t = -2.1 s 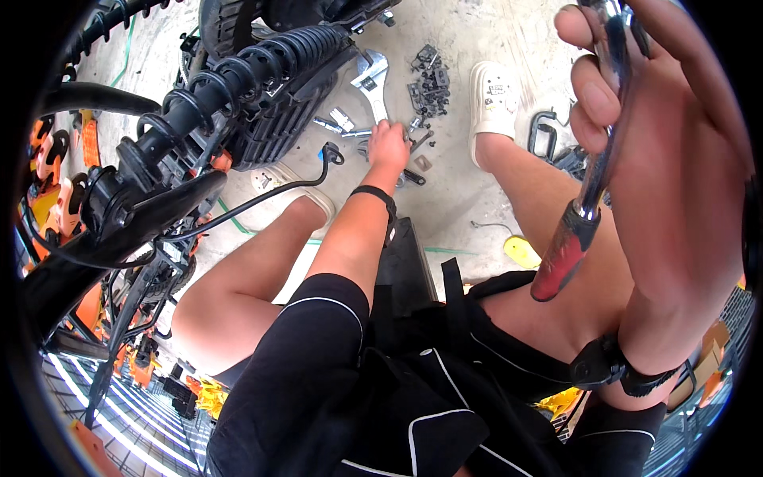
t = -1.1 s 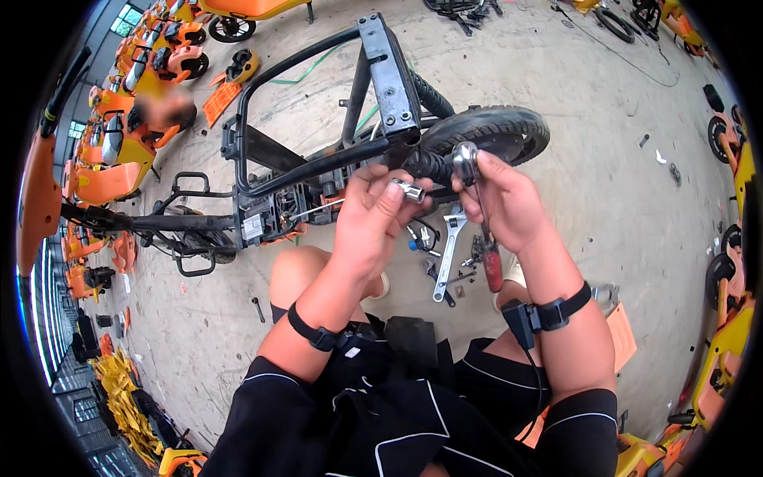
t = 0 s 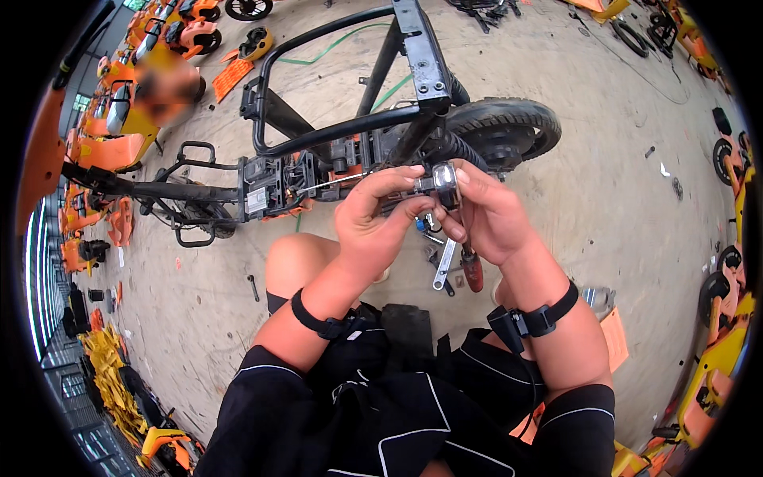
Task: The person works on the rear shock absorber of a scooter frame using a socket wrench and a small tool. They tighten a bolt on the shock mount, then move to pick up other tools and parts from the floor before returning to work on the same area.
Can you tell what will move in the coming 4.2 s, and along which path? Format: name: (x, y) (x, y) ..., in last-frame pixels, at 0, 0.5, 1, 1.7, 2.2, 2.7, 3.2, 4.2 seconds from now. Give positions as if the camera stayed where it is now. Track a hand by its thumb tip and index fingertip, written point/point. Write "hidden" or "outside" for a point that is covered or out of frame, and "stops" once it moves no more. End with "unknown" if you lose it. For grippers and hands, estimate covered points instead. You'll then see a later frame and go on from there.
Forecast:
ratchet wrench with red handle: (463, 233) (454, 239) (468, 230) (497, 114) (515, 126) (500, 90) (531, 91) (462, 69)
short chrome socket: (423, 185) (419, 183) (426, 176) (456, 117) (429, 120) (431, 118) (434, 116) (462, 105)
left hand: (424, 204)/(409, 182) (420, 194)/(417, 169) (427, 186)/(424, 158) (380, 149)/(387, 147) (380, 124)/(393, 129) (396, 109)/(402, 117) (423, 91)/(430, 98) (415, 85)/(422, 103)
right hand: (462, 167)/(437, 177) (456, 167)/(436, 181) (454, 165)/(439, 178) (473, 113)/(476, 103) (438, 101)/(443, 106) (433, 97)/(433, 95) (455, 104)/(451, 100) (501, 99)/(497, 86)

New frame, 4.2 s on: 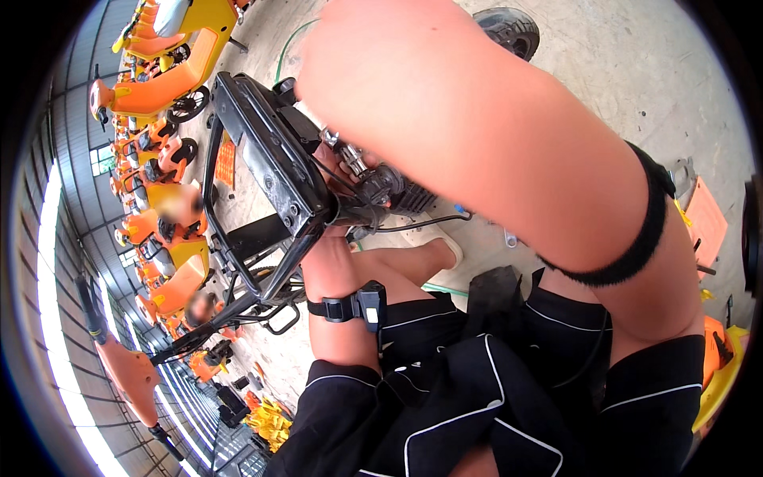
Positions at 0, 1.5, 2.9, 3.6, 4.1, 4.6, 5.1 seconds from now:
ratchet wrench with red handle: (317, 124) (384, 127) hidden hidden (541, 133) (552, 152) (565, 150)
short chrome socket: (354, 161) (365, 160) (444, 241) hidden hidden hidden hidden
left hand: (319, 141)/(349, 137) (344, 153)/(344, 133) (454, 248)/(449, 239) (513, 223)/(511, 227) (513, 212)/(508, 211) (487, 214)/(481, 206) (486, 201)/(483, 196)
right hand: (390, 107)/(375, 89) (384, 148)/(358, 122) (466, 158)/(452, 118) (539, 142)/(531, 107) (540, 152)/(533, 118) (557, 169)/(548, 139) (576, 177)/(568, 148)

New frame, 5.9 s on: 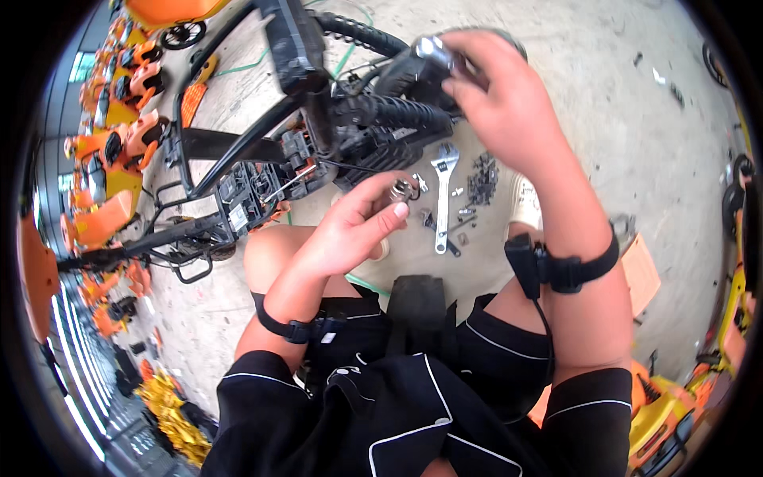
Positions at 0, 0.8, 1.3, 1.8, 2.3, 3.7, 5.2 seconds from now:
ratchet wrench with red handle: (463, 69) (353, 164) (347, 174) (409, 177) (429, 183) (473, 169) (396, 192)
long chrome socket: (402, 191) (335, 176) (328, 183) (373, 185) (386, 170) (369, 149) (376, 146)
left hand: (407, 211)/(413, 190) (346, 191)/(332, 171) (338, 193)/(321, 170) (378, 199)/(365, 173) (385, 177)/(378, 144) (361, 144)/(385, 137) (368, 136)/(385, 138)
right hand: (460, 83)/(451, 49) (360, 162)/(328, 141) (355, 186)/(333, 146) (399, 202)/(388, 155) (429, 202)/(413, 154) (406, 195)/(362, 180) (387, 200)/(394, 157)

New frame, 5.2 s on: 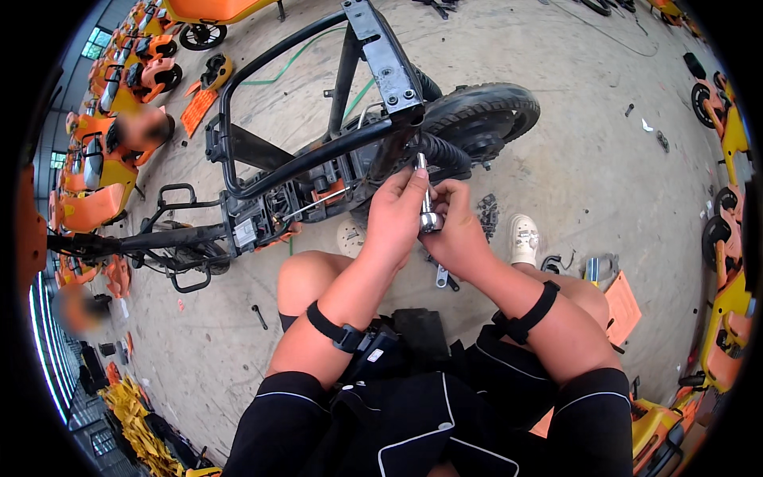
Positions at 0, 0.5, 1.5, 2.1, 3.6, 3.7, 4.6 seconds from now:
ratchet wrench with red handle: (436, 222) (469, 217) (519, 179) (492, 200) (502, 201) stops
left hand: (422, 169)/(433, 173) (424, 170)/(431, 166) (448, 180)/(449, 189) (438, 181)/(437, 197) (449, 188)/(448, 220) stops
right hand: (423, 229)/(436, 191) (436, 229)/(440, 219) (471, 194)/(473, 189) (511, 200)/(516, 194) (469, 222)/(475, 207) (470, 222)/(476, 207) (472, 220)/(483, 204)

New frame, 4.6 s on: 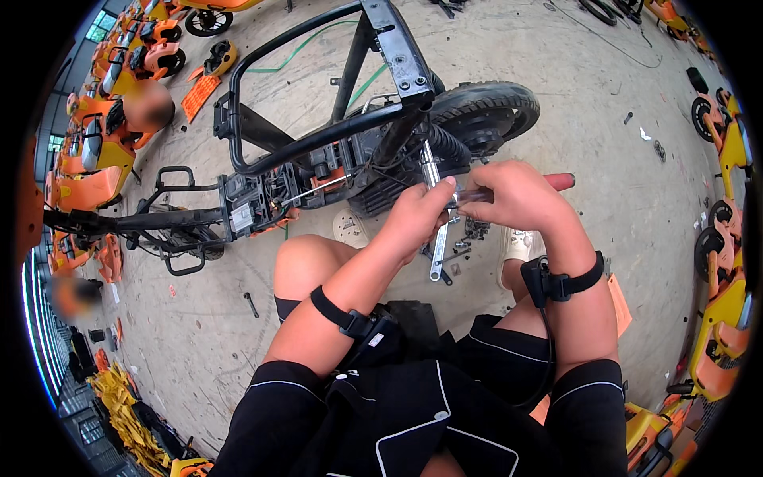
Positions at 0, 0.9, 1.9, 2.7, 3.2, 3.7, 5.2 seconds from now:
ratchet wrench with red handle: (501, 192) (502, 192) (503, 191) (508, 183) stops
right hand: (471, 209)/(482, 194) (469, 212)/(478, 195) (467, 209)/(483, 195) (476, 194)/(483, 189) (499, 185)/(505, 155) (580, 143)/(572, 144) (578, 143)/(574, 144)

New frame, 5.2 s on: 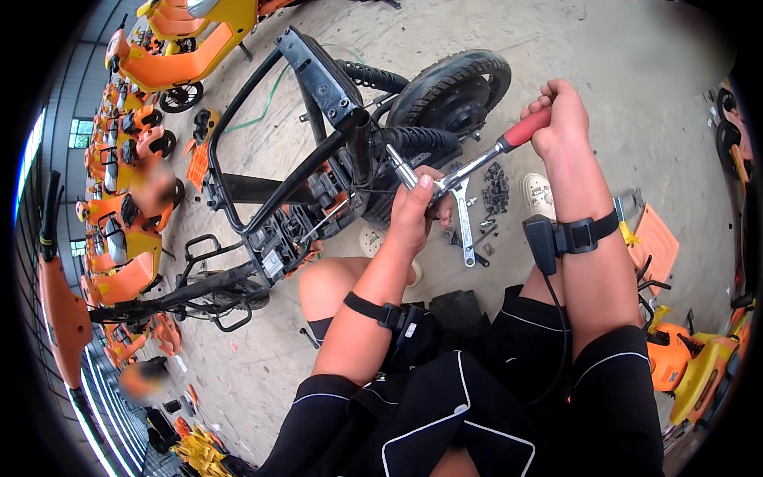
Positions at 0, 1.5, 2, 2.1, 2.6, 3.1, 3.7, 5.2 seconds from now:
ratchet wrench with red handle: (491, 154) (496, 163) (494, 162) (494, 163) (494, 163) (489, 159) (479, 204) (437, 257)
long chrome socket: (402, 167) (402, 179) (400, 178) (400, 178) (400, 176) (405, 173) (416, 198) (406, 227)
left hand: (424, 176)/(443, 187) (434, 192)/(460, 185) (430, 198)/(458, 185) (429, 198)/(459, 184) (428, 193)/(458, 178) (432, 165)/(451, 173) (440, 188)/(446, 216) (427, 219)/(439, 233)
right hand: (549, 85)/(545, 88) (541, 93)/(539, 99) (539, 93)/(535, 100) (539, 93)/(534, 100) (537, 92)/(534, 100) (525, 84)/(525, 92) (487, 129)/(495, 128) (390, 145)/(391, 169)

